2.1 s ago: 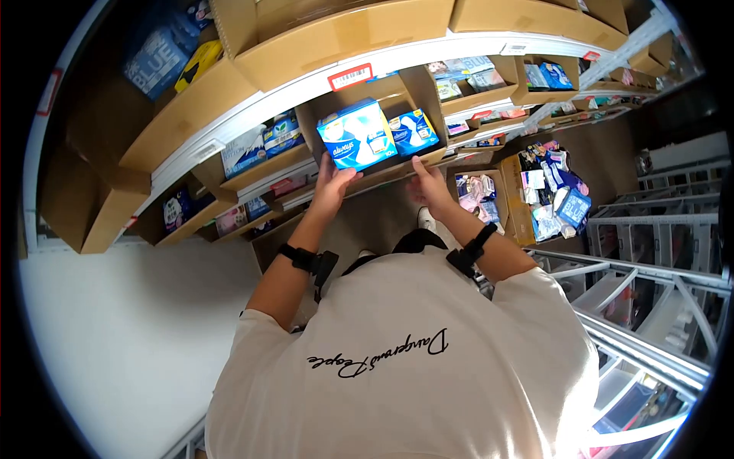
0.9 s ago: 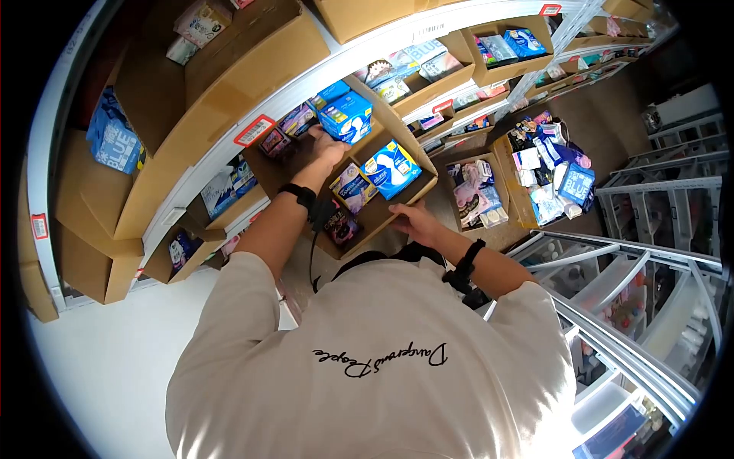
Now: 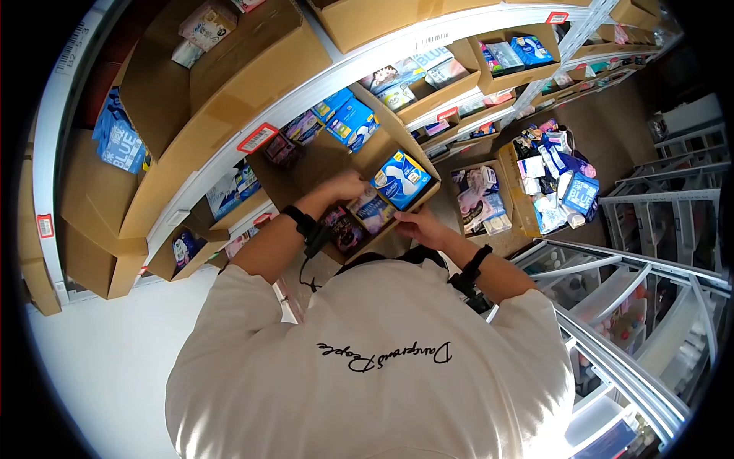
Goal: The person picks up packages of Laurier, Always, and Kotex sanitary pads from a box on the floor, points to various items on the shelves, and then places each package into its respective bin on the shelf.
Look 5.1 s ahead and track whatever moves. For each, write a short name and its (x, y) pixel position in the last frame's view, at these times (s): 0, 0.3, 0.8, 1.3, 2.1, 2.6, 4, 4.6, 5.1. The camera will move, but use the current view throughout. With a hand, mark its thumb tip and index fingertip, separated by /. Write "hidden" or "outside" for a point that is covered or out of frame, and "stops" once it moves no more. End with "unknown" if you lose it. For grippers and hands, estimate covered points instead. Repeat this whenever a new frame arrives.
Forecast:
cardboard bin with divider: (344, 170) (344, 172) (345, 168) (318, 151) (320, 140) hidden hidden hidden hidden
pink Kotex pouch: hidden hidden hidden hidden hidden (492, 195) (365, 192) (109, 334) (111, 349)
left hand: (369, 184)/(360, 188) (368, 169)/(364, 158) (367, 151)/(358, 141) (322, 208)/(322, 193) (337, 171)/(321, 130) (435, 162)/(434, 151) (329, 236)/(345, 183) (142, 330)/(134, 314) (147, 346)/(140, 330)
right hand: (397, 212)/(402, 198) (396, 211)/(405, 198) (398, 211)/(407, 200) (348, 164)/(352, 161) (376, 180)/(387, 172) (480, 224)/(486, 226) (375, 170)/(390, 171) (104, 300)/(105, 292) (96, 310)/(98, 306)

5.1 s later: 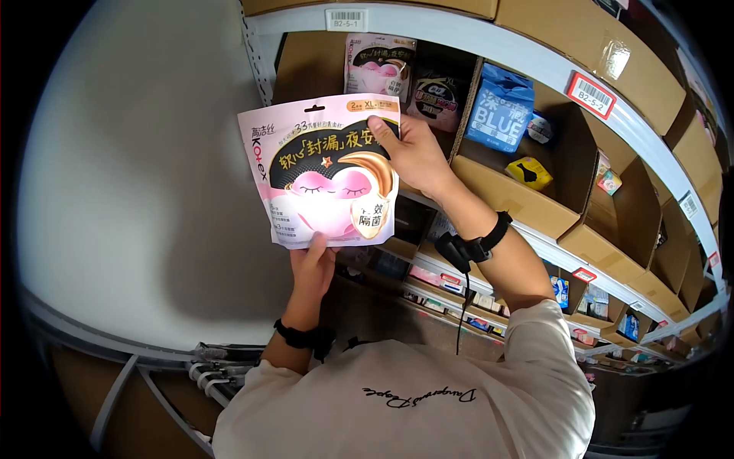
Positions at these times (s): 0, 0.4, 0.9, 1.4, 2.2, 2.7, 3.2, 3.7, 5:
pink Kotex pouch: (325, 172) (329, 176) (332, 171) (268, 152) (274, 167) (285, 165) (348, 168) (485, 247) (457, 235)
pink Kotex pouch: (378, 65) (378, 65) (378, 65) (378, 65) (385, 69) (359, 69) (305, 63) (532, 172) (450, 109)
left hand: (313, 239)/(310, 207) (321, 227)/(313, 207) (320, 226)/(306, 204) (272, 204)/(263, 184) (269, 211)/(274, 190) (279, 205)/(286, 182) (295, 198)/(332, 168) (397, 262)/(423, 231) (365, 246)/(382, 210)
right hand: (371, 119)/(360, 121) (396, 119)/(375, 127) (391, 111)/(379, 126) (385, 56)/(403, 63) (409, 48)/(418, 44) (378, 52)/(383, 46) (411, 52)/(427, 60) (590, 205)/(580, 181) (546, 283)/(542, 247)

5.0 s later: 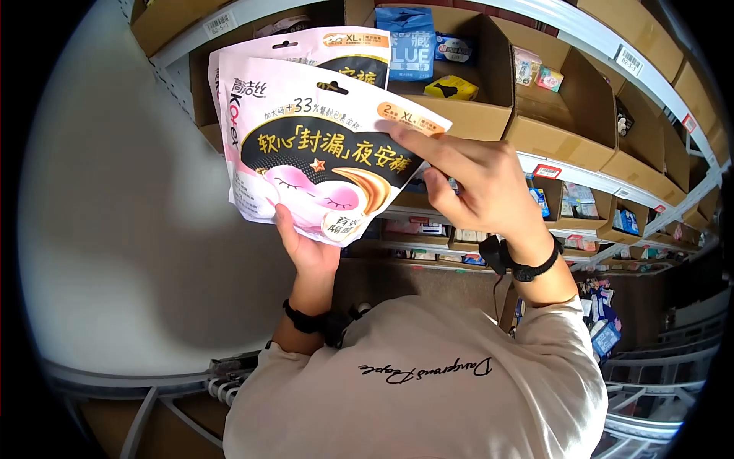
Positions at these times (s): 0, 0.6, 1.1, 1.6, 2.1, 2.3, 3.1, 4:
pink Kotex pouch: (327, 157) (311, 183) (289, 143) (271, 154) (263, 167) (249, 158) (238, 74) (258, 70)
pink Kotex pouch: (304, 60) (305, 104) (228, 63) (261, 58) (268, 62) (255, 65) hidden (253, 64)
wide open cardboard bin: hidden hidden (272, 107) (263, 100) (249, 106) (243, 110) (243, 110) (258, 111)
left hand: (273, 204)/(288, 169) (262, 217)/(276, 183) (266, 155)/(265, 140) (257, 163)/(253, 148) (248, 180)/(247, 164) (229, 169)/(230, 155) (224, 146)/(224, 139) (259, 161)/(237, 138)
right hand: (443, 170)/(403, 130) (393, 92)/(384, 80) (257, 58)/(262, 40) (266, 55)/(281, 32) (287, 60)/(297, 44) (267, 56)/(282, 48) (254, 79)/(275, 66) (263, 101)/(277, 86)

